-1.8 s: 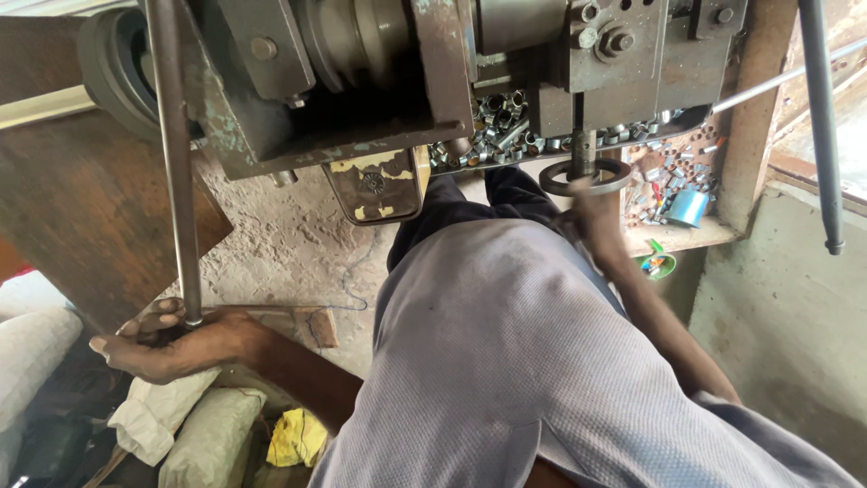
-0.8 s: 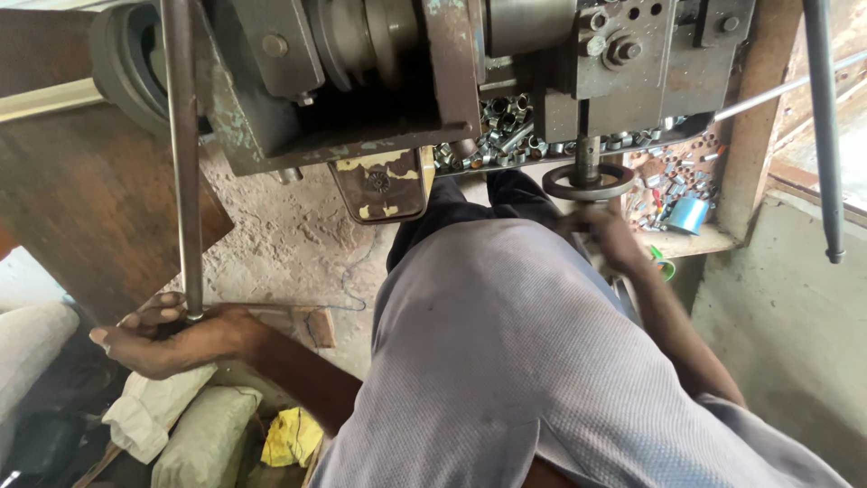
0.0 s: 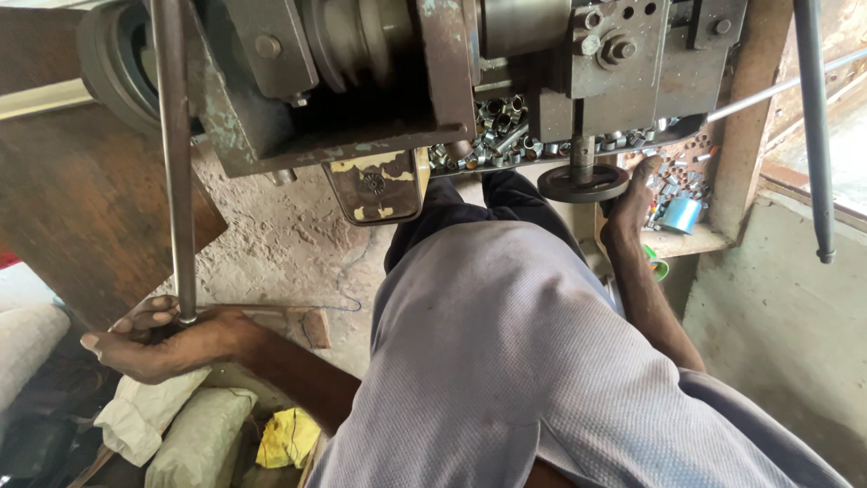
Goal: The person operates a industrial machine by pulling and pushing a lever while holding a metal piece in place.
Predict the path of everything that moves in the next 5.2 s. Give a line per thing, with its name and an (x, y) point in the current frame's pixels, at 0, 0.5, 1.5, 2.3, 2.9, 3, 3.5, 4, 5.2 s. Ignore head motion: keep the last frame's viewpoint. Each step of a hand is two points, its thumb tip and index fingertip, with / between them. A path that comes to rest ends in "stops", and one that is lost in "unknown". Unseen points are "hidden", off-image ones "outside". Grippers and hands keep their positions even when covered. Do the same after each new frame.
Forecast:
left hand: (90, 348)/(136, 325) (98, 345)/(138, 324) (91, 342)/(127, 320) (95, 347)/(133, 323) (99, 345)/(137, 323) (95, 341)/(137, 322) (132, 358)/(105, 326) (92, 348)/(131, 326) (99, 344)/(138, 322)
right hand: (660, 162)/(603, 169) (629, 180)/(593, 206) (542, 210)/(537, 207) (661, 167)/(609, 169) (608, 187)/(581, 189) (544, 191)/(552, 186) (553, 196)/(549, 190) (604, 206)/(587, 209) (643, 180)/(600, 190)

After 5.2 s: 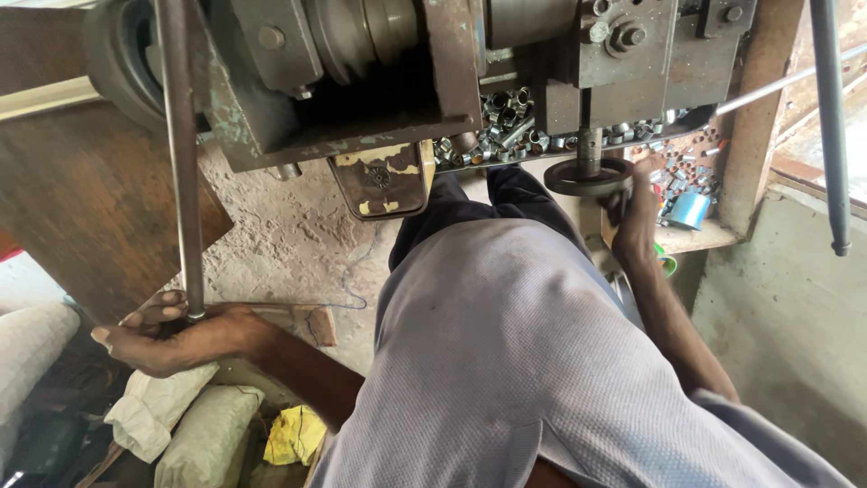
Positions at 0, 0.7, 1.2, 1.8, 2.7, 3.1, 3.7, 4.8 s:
left hand: (102, 344)/(140, 322) (125, 345)/(152, 327) (93, 347)/(139, 331) (98, 346)/(135, 324) (91, 344)/(138, 330) (123, 344)/(124, 320) (91, 348)/(139, 334) (99, 345)/(137, 326)
right hand: (646, 175)/(602, 186) (552, 189)/(555, 190) (607, 199)/(587, 201) (662, 159)/(607, 165) (599, 190)/(590, 191) (576, 183)/(573, 176) (567, 182)/(559, 186) (605, 181)/(584, 210)

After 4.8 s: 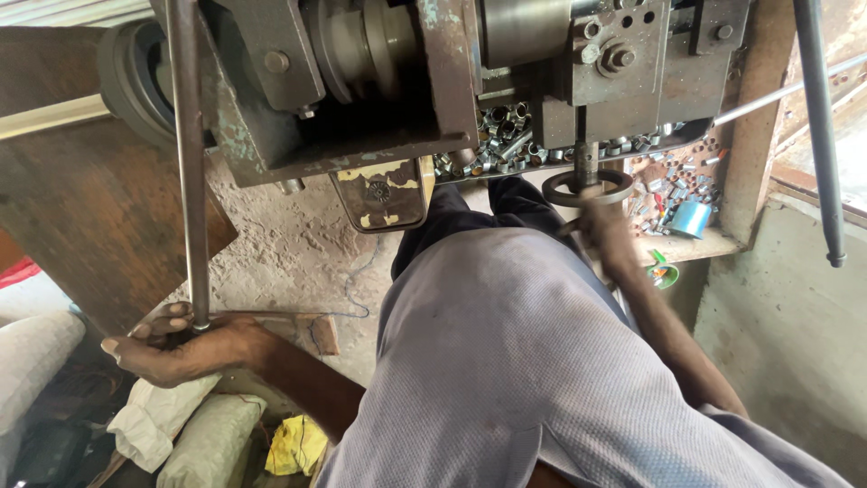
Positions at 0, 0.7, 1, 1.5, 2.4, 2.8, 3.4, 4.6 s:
left hand: (111, 354)/(148, 334) (146, 358)/(142, 330) (105, 348)/(139, 327) (103, 351)/(142, 332) (108, 351)/(149, 332) (110, 350)/(144, 331) stops
right hand: (607, 189)/(587, 217) (577, 188)/(565, 183) (556, 215)/(557, 222) (605, 197)/(582, 205) (621, 184)/(584, 201) (614, 215)/(602, 215) (565, 216)/(554, 228) (668, 168)/(605, 175)

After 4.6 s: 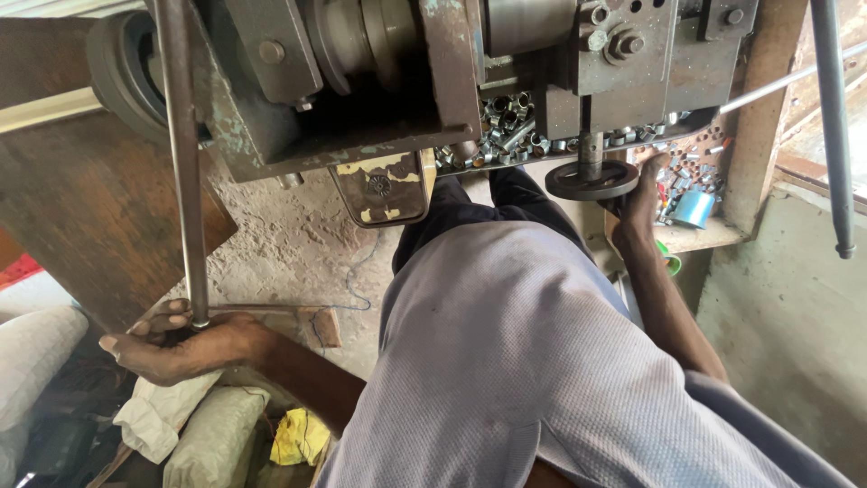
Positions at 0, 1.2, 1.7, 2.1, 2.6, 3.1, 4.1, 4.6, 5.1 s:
long steel lever: (186, 156) (184, 153) (184, 154) (182, 154) (187, 152) (178, 154) (183, 150) (182, 148) (110, 219)
dark metal handwheel: (592, 179) (589, 179) (589, 181) (591, 179) (592, 179) (587, 176) (590, 177) (591, 178) (540, 183)
left hand: (107, 351)/(149, 329) (105, 342)/(137, 323) (106, 347)/(143, 329) (106, 350)/(154, 332) (114, 342)/(145, 321) (112, 347)/(140, 324) (105, 349)/(151, 328) (106, 350)/(147, 324) (122, 427)/(118, 391)
right hand: (670, 160)/(606, 168) (588, 212)/(574, 218) (657, 170)/(610, 172) (659, 159)/(605, 168) (585, 183)/(583, 194) (548, 210)/(549, 220) (657, 168)/(610, 172) (660, 159)/(606, 166) (512, 215)/(514, 218)

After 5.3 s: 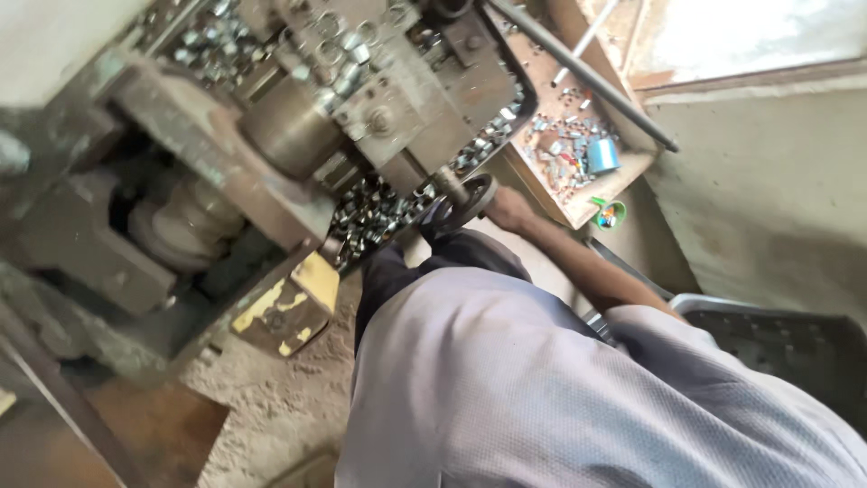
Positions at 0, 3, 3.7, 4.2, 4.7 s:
long steel lever: (65, 400) hidden (155, 54) (129, 95) (134, 132)
dark metal handwheel: (459, 206) (491, 181) (563, 198) (560, 185) (560, 173)
right hand: (476, 199)/(482, 211) (490, 191)/(485, 173) (572, 212)/(552, 227) (635, 173)/(581, 176) (568, 176)/(553, 200)

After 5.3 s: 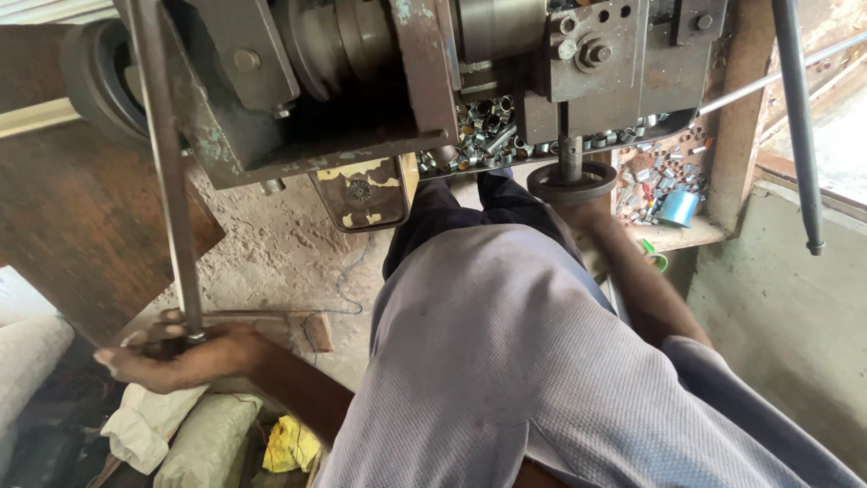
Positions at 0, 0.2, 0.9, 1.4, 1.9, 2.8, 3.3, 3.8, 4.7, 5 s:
long steel lever: (169, 165) (168, 182) (166, 189) stops
left hand: (109, 366)/(132, 340) (110, 382)/(142, 361) (114, 393)/(143, 361) (112, 387)/(148, 360) (103, 384)/(142, 360) (101, 379)/(140, 359) (106, 387)/(146, 362) (100, 385)/(144, 362) (105, 380)/(141, 360) (111, 382)/(142, 359)
right hand: (543, 196)/(539, 196) (555, 192)/(548, 189) (619, 172)/(583, 198) (638, 156)/(586, 169) (534, 194)/(535, 206) (552, 212)/(551, 212) (599, 181)/(577, 203) (641, 161)/(586, 169) (556, 211)/(547, 212) (557, 190)/(545, 186)

